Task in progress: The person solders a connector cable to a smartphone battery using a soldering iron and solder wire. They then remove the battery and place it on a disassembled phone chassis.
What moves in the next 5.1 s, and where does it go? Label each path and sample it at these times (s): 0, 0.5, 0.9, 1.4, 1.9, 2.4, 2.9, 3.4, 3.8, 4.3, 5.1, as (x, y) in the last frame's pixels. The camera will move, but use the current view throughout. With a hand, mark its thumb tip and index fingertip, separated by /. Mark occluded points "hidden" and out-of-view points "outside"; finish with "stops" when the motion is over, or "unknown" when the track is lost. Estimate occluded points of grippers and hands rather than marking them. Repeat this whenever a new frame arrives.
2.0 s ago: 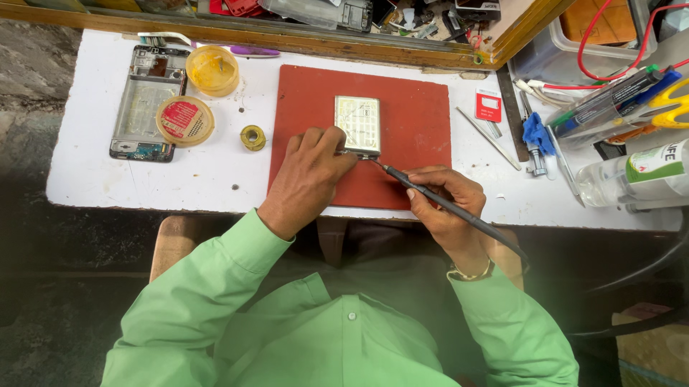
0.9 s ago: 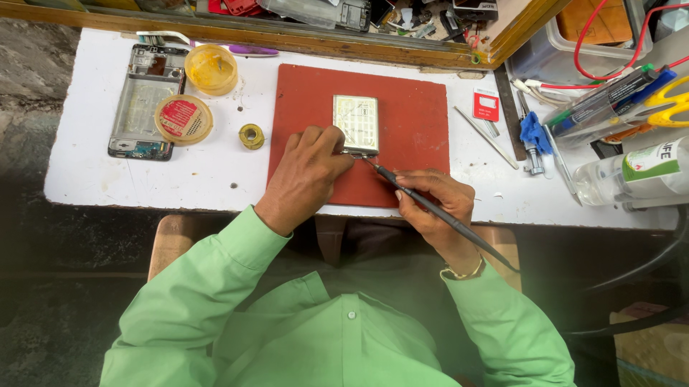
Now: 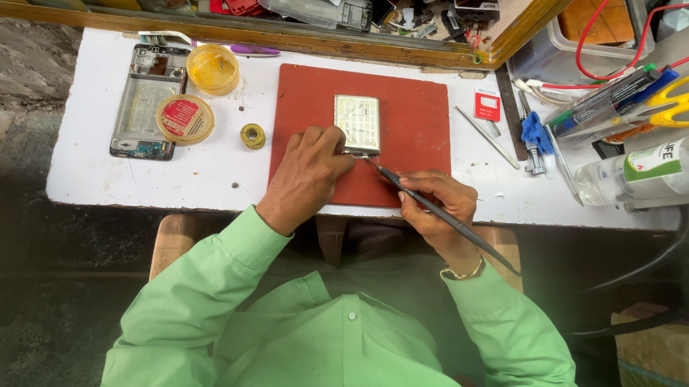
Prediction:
black soldering iron: (427, 203) (426, 202) (428, 202) (430, 202) (428, 203) (419, 207) (401, 212) (425, 203) (420, 205) (432, 198) (437, 193)
left hand: (334, 166)/(345, 168) (334, 166)/(346, 167) (334, 163)/(347, 157) (331, 162)/(347, 152) (332, 162)/(346, 153) (332, 163)/(349, 155) (331, 162)/(344, 161) (330, 163)/(341, 164) (333, 163)/(347, 162) (335, 162)/(354, 160) (348, 159)/(331, 139)
right hand: (403, 191)/(404, 179) (401, 191)/(402, 179) (404, 188)/(405, 178) (403, 189)/(404, 177) (402, 190)/(403, 178) (398, 192)/(400, 180) (389, 196)/(391, 187) (403, 189)/(406, 179) (397, 190)/(400, 179) (407, 185)/(410, 176) (415, 184)/(418, 175)

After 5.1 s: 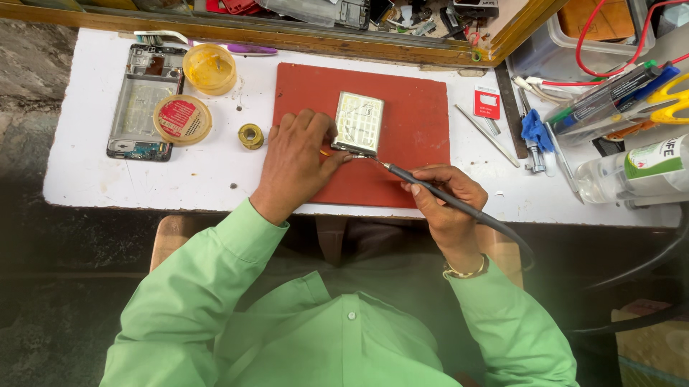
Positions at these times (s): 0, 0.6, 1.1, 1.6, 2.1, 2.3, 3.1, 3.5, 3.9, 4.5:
black soldering iron: (437, 192) (417, 204) (408, 210) (432, 199) (439, 190) (437, 194) (423, 203) stops
silver phone battery with connector cable: (357, 124) (358, 124) (359, 123) (358, 125) (357, 125) (335, 144) (330, 144) stops
left hand: (347, 158)/(330, 139) (347, 159)/(339, 134) (343, 160)/(334, 145) (332, 138)/(336, 133) (330, 145)/(375, 128) (310, 156)/(342, 121) (360, 187)/(362, 172) (358, 184)/(360, 168) (350, 186)/(359, 169) (348, 188)/(358, 171)
right hand: (415, 183)/(418, 175) (396, 193)/(396, 181) (392, 195)/(392, 187) (411, 186)/(417, 175) (432, 185)/(432, 178) (419, 186)/(421, 178) (399, 188)/(400, 173) stops

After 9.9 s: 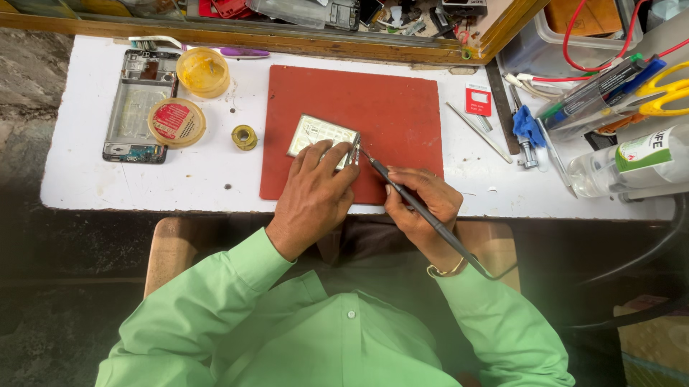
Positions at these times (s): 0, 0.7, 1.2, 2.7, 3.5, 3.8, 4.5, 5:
black soldering iron: (412, 202) (418, 199) (418, 199) (412, 202) (399, 208) (394, 210) (387, 217) (383, 217)
right hand: (391, 185)/(394, 172) (393, 182)/(393, 170) (394, 182)/(394, 170) (389, 182)/(392, 171) (385, 190)/(386, 178) (381, 190)/(382, 180) (380, 189)/(378, 182) (377, 194)/(373, 183)

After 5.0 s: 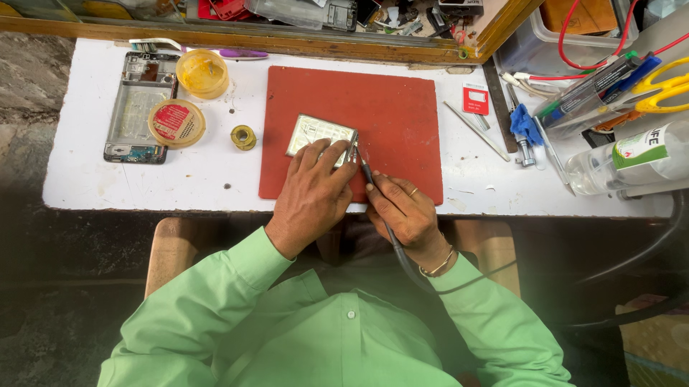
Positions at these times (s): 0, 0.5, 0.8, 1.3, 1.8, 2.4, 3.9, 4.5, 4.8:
black soldering iron: (382, 215) (387, 210) (402, 199) (434, 172) (441, 171) (442, 173) (476, 150) (457, 153) (452, 158)
silver phone battery with connector cable: (321, 143) (321, 141) (320, 140) (321, 141) (303, 137) (304, 137) (310, 132) (316, 131) (351, 134)
small yellow solder wire spool: (243, 138) (243, 138) (243, 138) (243, 138) (243, 137) (229, 136) stops
left hand: (344, 183)/(353, 163) (343, 182)/(352, 161) (342, 181)/(351, 165) (354, 178)/(350, 167) (298, 179)/(310, 173) (321, 162)/(331, 128) (396, 273)/(410, 232) (316, 157)/(313, 111) (348, 158)/(356, 118)
right hand: (376, 192)/(372, 182) (375, 186)/(376, 176) (385, 178)/(390, 165) (414, 164)/(416, 154) (423, 161)/(422, 155) (424, 162)/(424, 155) (476, 144)/(470, 127) (463, 150)/(446, 139) (452, 151)/(441, 138)

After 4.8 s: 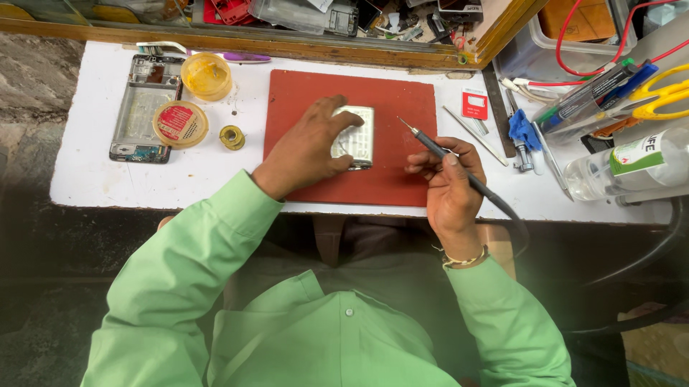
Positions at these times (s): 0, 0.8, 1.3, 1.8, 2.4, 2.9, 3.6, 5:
black soldering iron: (450, 162) (432, 180) stops
left hand: (348, 161)/(357, 121) (362, 174)/(361, 176) (358, 182)/(355, 177) (357, 181)/(359, 179) (357, 175)/(366, 167) (347, 179)/(356, 167) (335, 194)/(353, 167) (344, 158)/(338, 152)
right hand: (451, 155)/(440, 141) (416, 168)/(410, 151) (416, 168)/(410, 152) (417, 168)/(411, 151) (417, 169)/(411, 152) (417, 169)/(411, 152) (415, 167)/(410, 151) (412, 168)/(405, 156)

